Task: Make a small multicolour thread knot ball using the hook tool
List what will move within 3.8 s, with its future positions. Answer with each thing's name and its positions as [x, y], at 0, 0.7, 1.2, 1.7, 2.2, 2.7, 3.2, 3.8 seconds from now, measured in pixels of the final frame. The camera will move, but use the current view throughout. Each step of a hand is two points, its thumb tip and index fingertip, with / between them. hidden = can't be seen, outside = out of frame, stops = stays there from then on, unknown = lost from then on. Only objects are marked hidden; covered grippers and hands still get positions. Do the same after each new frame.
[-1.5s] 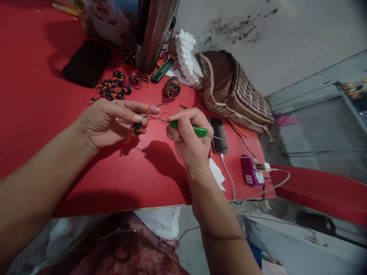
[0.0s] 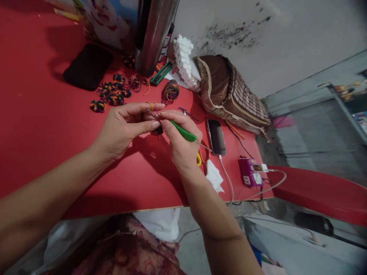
small multicolour thread knot ball: [157, 130] [156, 130] [160, 127] [161, 130] [155, 136] [149, 142] [152, 136] [156, 128]
left hand: [167, 124]/[163, 107] [155, 113]/[151, 114] [163, 124]/[160, 90] [166, 123]/[172, 97] [161, 104]/[175, 116] [149, 109]/[161, 109] [159, 120]/[164, 110] [166, 125]/[164, 103]
right hand: [161, 121]/[159, 118] [165, 125]/[164, 119] [165, 121]/[163, 116] [165, 124]/[164, 118] [160, 129]/[160, 125] [154, 135]/[154, 129] [162, 129]/[159, 122] [164, 122]/[161, 115]

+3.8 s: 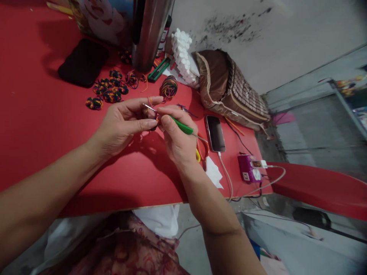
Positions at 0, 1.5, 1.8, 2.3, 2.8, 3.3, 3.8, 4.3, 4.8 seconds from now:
green-handled crochet hook: [181, 125] [171, 135] [174, 135] [175, 129] [169, 134] [169, 128] [172, 128] [173, 126] [177, 124]
small multicolour thread knot ball: [153, 125] [144, 123] [144, 124] [142, 123] [140, 121] [141, 120] [140, 121] [139, 119] [137, 118]
left hand: [163, 121]/[161, 99] [150, 114]/[148, 94] [150, 115]/[151, 99] [149, 114]/[146, 96] [148, 112]/[146, 92] [149, 110]/[145, 92] [151, 110]/[145, 90] [149, 110]/[147, 92] [145, 109]/[146, 90]
right hand: [161, 118]/[158, 111] [155, 119]/[146, 112] [158, 120]/[149, 111] [156, 117]/[150, 111] [156, 123]/[145, 113] [156, 122]/[153, 106] [158, 121]/[152, 110] [161, 120]/[154, 108] [164, 119]/[158, 108]

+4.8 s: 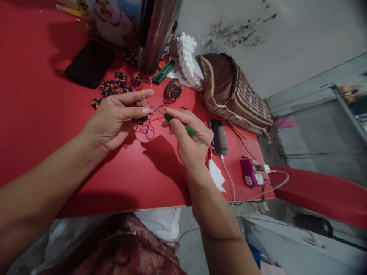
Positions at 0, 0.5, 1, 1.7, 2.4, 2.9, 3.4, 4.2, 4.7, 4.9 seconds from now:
green-handled crochet hook: [183, 127] [190, 128] [192, 127] [184, 124] [179, 126] [173, 132] [180, 128] [182, 132] [196, 127] [192, 128]
small multicolour thread knot ball: [142, 120] [138, 121] [139, 125] [144, 121] [144, 124] [146, 125] [144, 125] [151, 126] [168, 123] [165, 127]
left hand: [151, 111]/[153, 92] [145, 114]/[154, 99] [150, 117]/[158, 104] [155, 110]/[154, 95] [154, 114]/[152, 95] [156, 115]/[154, 99] [156, 114]/[154, 98] [160, 112]/[161, 104] [130, 96]/[118, 72] [163, 127]/[166, 101]
right hand: [170, 121]/[164, 110] [177, 122]/[169, 113] [182, 122]/[173, 115] [177, 117]/[167, 109] [171, 118]/[163, 112] [164, 125]/[159, 113] [173, 120]/[164, 111] [167, 122]/[162, 111] [182, 118]/[183, 107] [178, 118]/[177, 109]

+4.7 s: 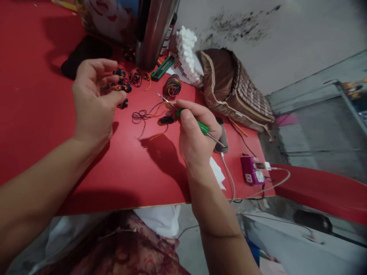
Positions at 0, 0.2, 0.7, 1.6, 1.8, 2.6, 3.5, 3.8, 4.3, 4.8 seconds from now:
green-handled crochet hook: [195, 123] [190, 124] [189, 125] [184, 124] [179, 126] [179, 128] [184, 128] [190, 129] [192, 127] [184, 126]
small multicolour thread knot ball: [166, 120] [163, 124] [158, 120] [158, 120] [156, 121] [152, 120] [148, 117] [146, 119] [148, 127] [151, 122]
left hand: [128, 92]/[115, 67] [161, 124]/[165, 97] [150, 89]/[157, 83] [165, 114]/[158, 90] [164, 114]/[157, 90] [164, 114]/[155, 81] [152, 111]/[151, 82] [146, 111]/[155, 87] [149, 118]/[159, 94] [162, 116]/[162, 89]
right hand: [181, 114]/[181, 102] [177, 114]/[175, 105] [173, 116]/[172, 106] [170, 116]/[164, 104] [166, 117]/[160, 106] [166, 117]/[160, 109] [172, 116]/[164, 112] [176, 118]/[170, 113] [180, 114]/[173, 116] [175, 114]/[165, 113]

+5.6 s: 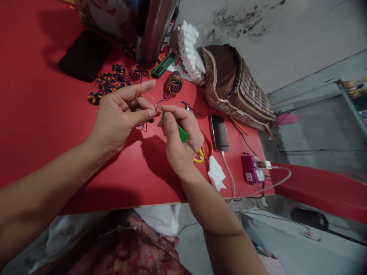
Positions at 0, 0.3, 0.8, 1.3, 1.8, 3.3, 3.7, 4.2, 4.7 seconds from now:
green-handled crochet hook: [178, 129] [182, 129] [192, 127] [184, 124] [185, 123] [193, 129] [195, 127] [186, 123] [182, 128]
small multicolour thread knot ball: [151, 120] [149, 119] [142, 122] [150, 125] [149, 119] [142, 121] [143, 125] [150, 121] [147, 122]
left hand: [162, 110]/[158, 84] [157, 109]/[155, 84] [143, 110]/[154, 88] [159, 116]/[162, 92] [158, 108]/[156, 89] [150, 111]/[157, 90] [147, 112]/[160, 94] [163, 115]/[164, 89] [162, 111]/[161, 84]
right hand: [168, 115]/[161, 110] [172, 116]/[164, 110] [180, 114]/[172, 114] [177, 108]/[168, 110] [178, 107]/[169, 110] [179, 114]/[175, 113] [185, 112]/[177, 116] [176, 108]/[170, 110] [170, 111]/[163, 111]

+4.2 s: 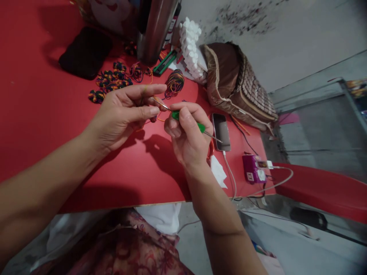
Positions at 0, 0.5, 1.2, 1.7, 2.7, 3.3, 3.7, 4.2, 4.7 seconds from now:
green-handled crochet hook: [189, 122] [185, 127] [192, 127] [194, 125] [182, 130] [176, 133] [186, 130] [195, 129] [188, 126]
small multicolour thread knot ball: [153, 119] [149, 121] [143, 119] [146, 124] [147, 121] [150, 123] [146, 119] [145, 124] [147, 126]
left hand: [166, 114]/[166, 87] [165, 109]/[164, 82] [150, 104]/[156, 83] [154, 111]/[162, 89] [168, 106]/[159, 82] [169, 109]/[159, 83] [156, 104]/[154, 75] [152, 109]/[161, 90] [164, 113]/[166, 90]
right hand: [179, 107]/[173, 108] [172, 110]/[166, 109] [177, 115]/[171, 111] [184, 111]/[175, 114] [170, 113]/[162, 110] [164, 118]/[156, 111] [175, 113]/[165, 110] [180, 114]/[172, 115] [177, 110]/[169, 111]

